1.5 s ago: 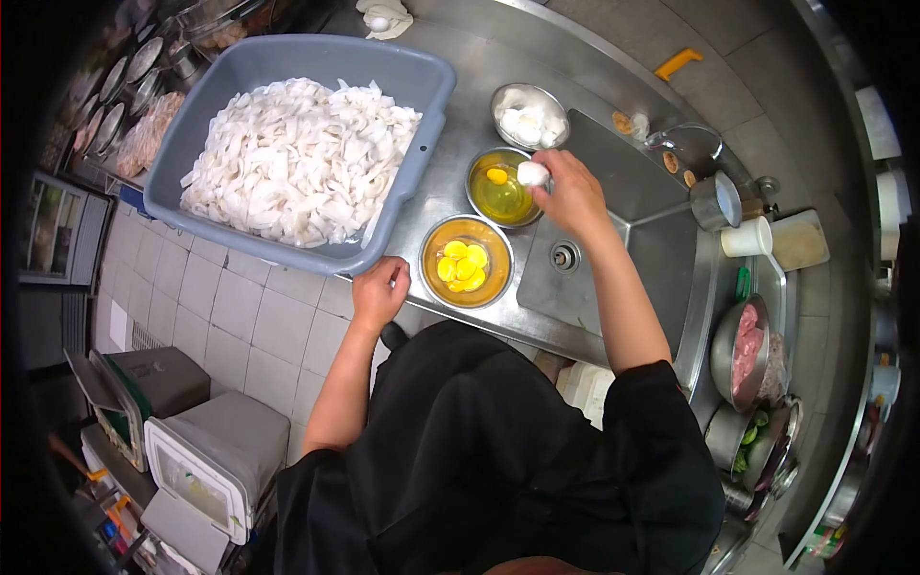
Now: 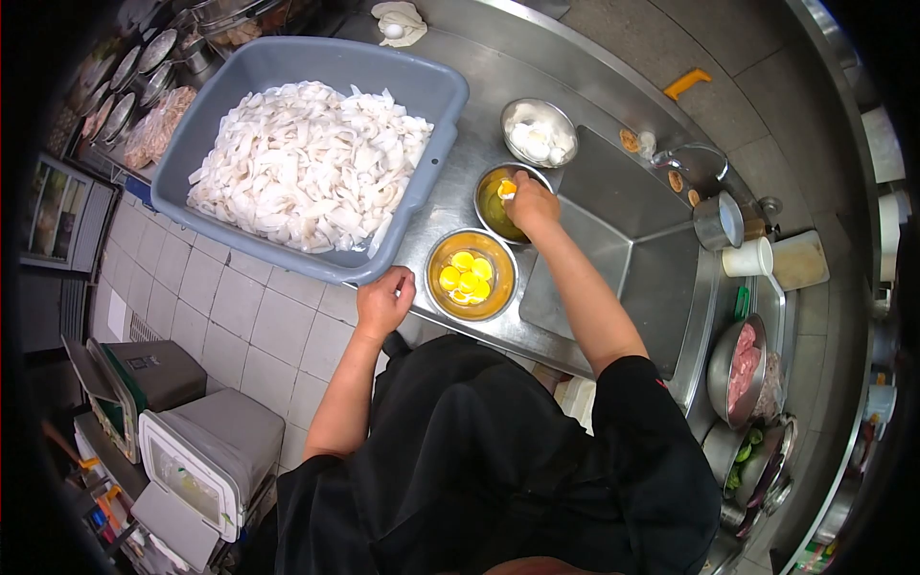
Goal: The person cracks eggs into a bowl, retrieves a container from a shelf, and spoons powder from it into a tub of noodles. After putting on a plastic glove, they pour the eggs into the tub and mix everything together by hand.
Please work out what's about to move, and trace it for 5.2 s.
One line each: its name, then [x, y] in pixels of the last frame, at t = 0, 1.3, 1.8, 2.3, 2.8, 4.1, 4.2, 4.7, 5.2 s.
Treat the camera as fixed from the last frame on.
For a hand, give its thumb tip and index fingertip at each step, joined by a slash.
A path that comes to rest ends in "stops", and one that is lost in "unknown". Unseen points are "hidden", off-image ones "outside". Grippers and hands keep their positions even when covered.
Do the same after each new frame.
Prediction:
white eggshell half: [506, 190] [570, 175] [508, 240] hidden hidden hidden hidden hidden hidden
egg yolk: [507, 187] [570, 169] hidden hidden hidden hidden hidden hidden hidden
left hand: [411, 274]/[408, 276] [411, 276]/[409, 277] [410, 277]/[408, 277] [397, 301]/[396, 304] [366, 364]/[360, 358] [474, 333]/[465, 329] [474, 335]/[465, 330] [470, 347]/[461, 339] [467, 353]/[459, 341]
right hand: [514, 197]/[519, 178] [560, 192]/[575, 165] [506, 260]/[506, 230] [549, 152]/[574, 136] [632, 289]/[659, 262] [883, 207]/[890, 204] [877, 198]/[884, 195] unknown

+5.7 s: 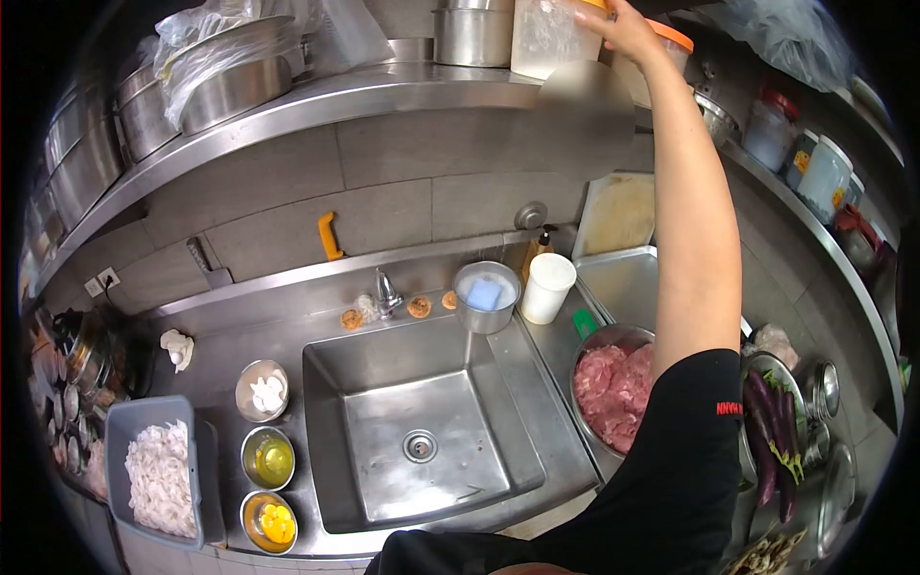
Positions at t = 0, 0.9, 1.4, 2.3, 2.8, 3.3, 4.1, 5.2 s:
round plastic container of beige powder: [647, 72] [662, 87] [337, 486] [144, 564] hidden hidden hidden [88, 488]
round orange lid: [670, 34] [697, 51] [334, 458] [114, 512] hidden [127, 550] [99, 509] [93, 481]
left hand: [355, 573]/[351, 569] outside [269, 501]/[336, 456] outside/[147, 549] unknown
right hand: [586, 13]/outside [696, 71]/[730, 73] [388, 525]/[425, 480] unknown

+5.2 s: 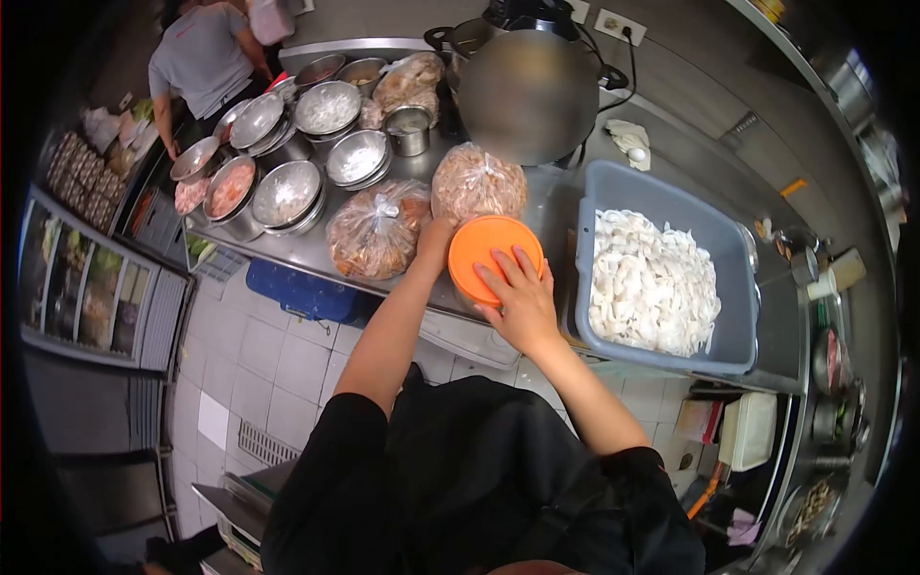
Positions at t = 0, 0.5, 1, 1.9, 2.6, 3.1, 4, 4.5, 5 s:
round orange lid: [496, 259] [489, 262] [493, 263] [492, 273] [375, 223] stops
metal spoon: hidden hidden hidden hidden [482, 317] [503, 234] [504, 259] [510, 245] [506, 254]
left hand: [467, 221]/[458, 227] [468, 202]/[489, 213] [460, 209]/[480, 221] [423, 235]/[455, 252] [342, 215]/[336, 205] [438, 273]/[438, 270] [439, 277]/[439, 275] stops
right hand: [483, 304]/[482, 263] [481, 199]/[492, 201] [453, 188]/[468, 201] [501, 277]/[516, 300] [461, 301]/[464, 293] [510, 227]/[505, 222] [510, 257]/[511, 251] [519, 246]/[519, 240] [499, 259]/[503, 255]

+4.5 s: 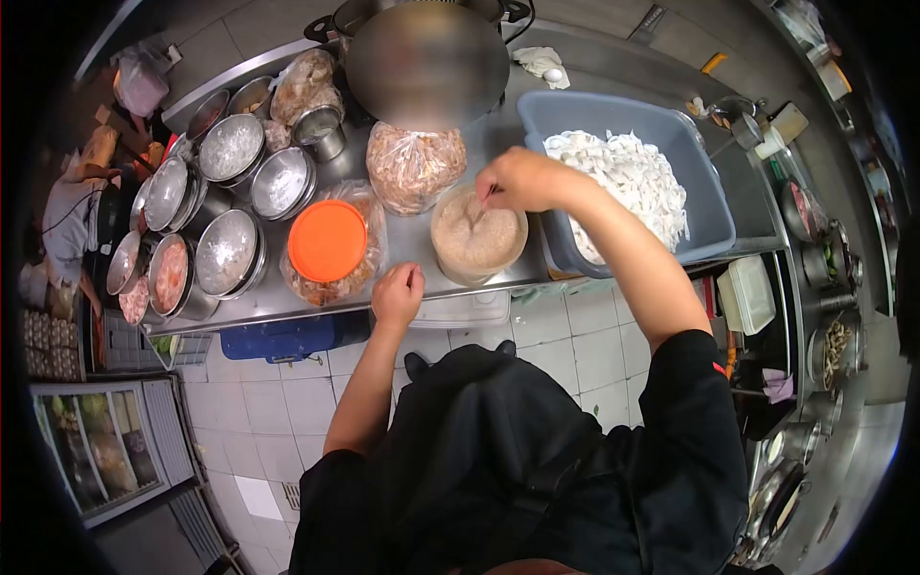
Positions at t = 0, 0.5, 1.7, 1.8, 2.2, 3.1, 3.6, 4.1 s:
metal spoon: [480, 208] [478, 218] [515, 241] [518, 243] [530, 239] [546, 218] [513, 229] [563, 216]
right hand: [489, 206]/[487, 200] [474, 227]/[474, 221] [549, 234]/[545, 236] [558, 238]/[552, 239] [572, 235]/[566, 235] [584, 214]/[577, 215] [541, 221]/[535, 223] [620, 227]/[610, 221]

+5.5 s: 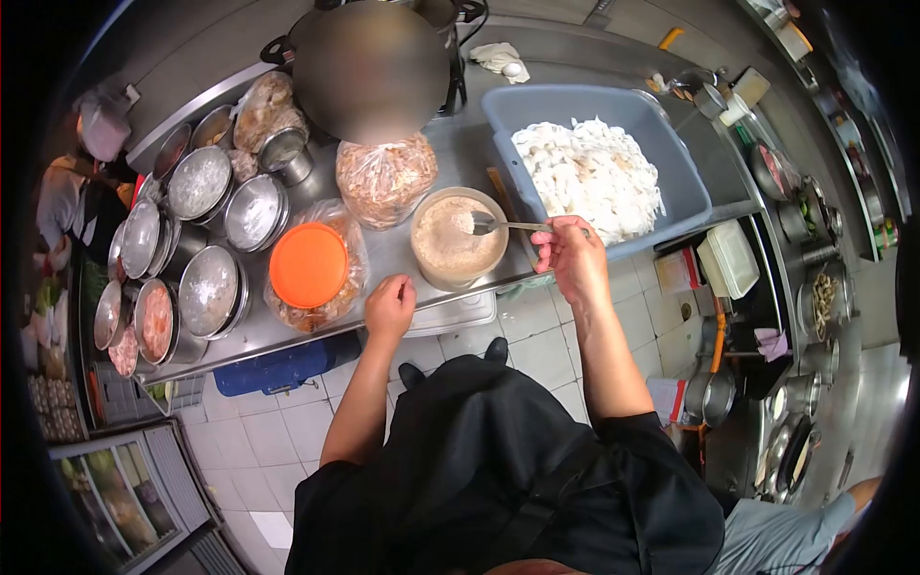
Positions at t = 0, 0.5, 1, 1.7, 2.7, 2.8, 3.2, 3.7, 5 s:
metal spoon: [512, 224] [644, 161] [504, 241] [566, 198] [488, 240] [490, 241] [508, 238] [697, 198] [522, 223]
right hand: [561, 219]/[551, 217] [670, 165]/[662, 168] [520, 227]/[517, 232] [625, 204]/[613, 201] [509, 220]/[505, 225] [515, 222]/[510, 226] [554, 223]/[543, 225] [711, 198]/[706, 198] [574, 218]/[562, 217]

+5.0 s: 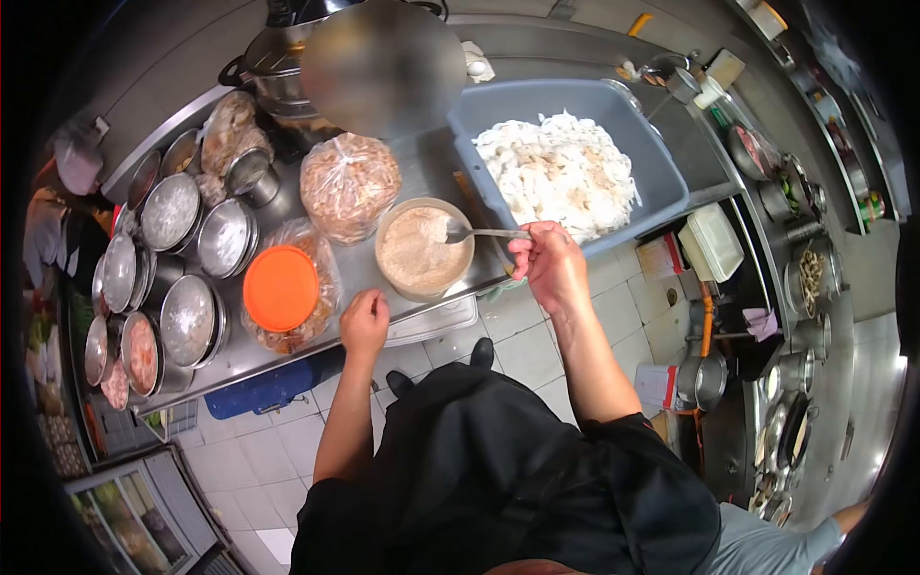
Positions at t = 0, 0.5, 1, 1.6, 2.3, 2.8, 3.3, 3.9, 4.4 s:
metal spoon: [486, 231] [640, 143] [445, 227] [426, 242] [423, 225] [423, 226] [427, 229] [441, 239] [444, 236]
left hand: [381, 294]/[380, 291] [380, 291]/[379, 291] [379, 295]/[377, 294] [381, 296]/[379, 295] [378, 297]/[375, 296] [382, 291]/[367, 277] [430, 297]/[374, 249] [427, 295]/[373, 250] [412, 301]/[368, 264]
right hand: [539, 223]/[526, 222] [663, 144]/[656, 145] [460, 209]/[460, 208] [418, 230]/[425, 230] [438, 199]/[458, 205] [431, 201]/[446, 204] [428, 219]/[441, 219] [446, 232]/[464, 230] [446, 223]/[463, 203]

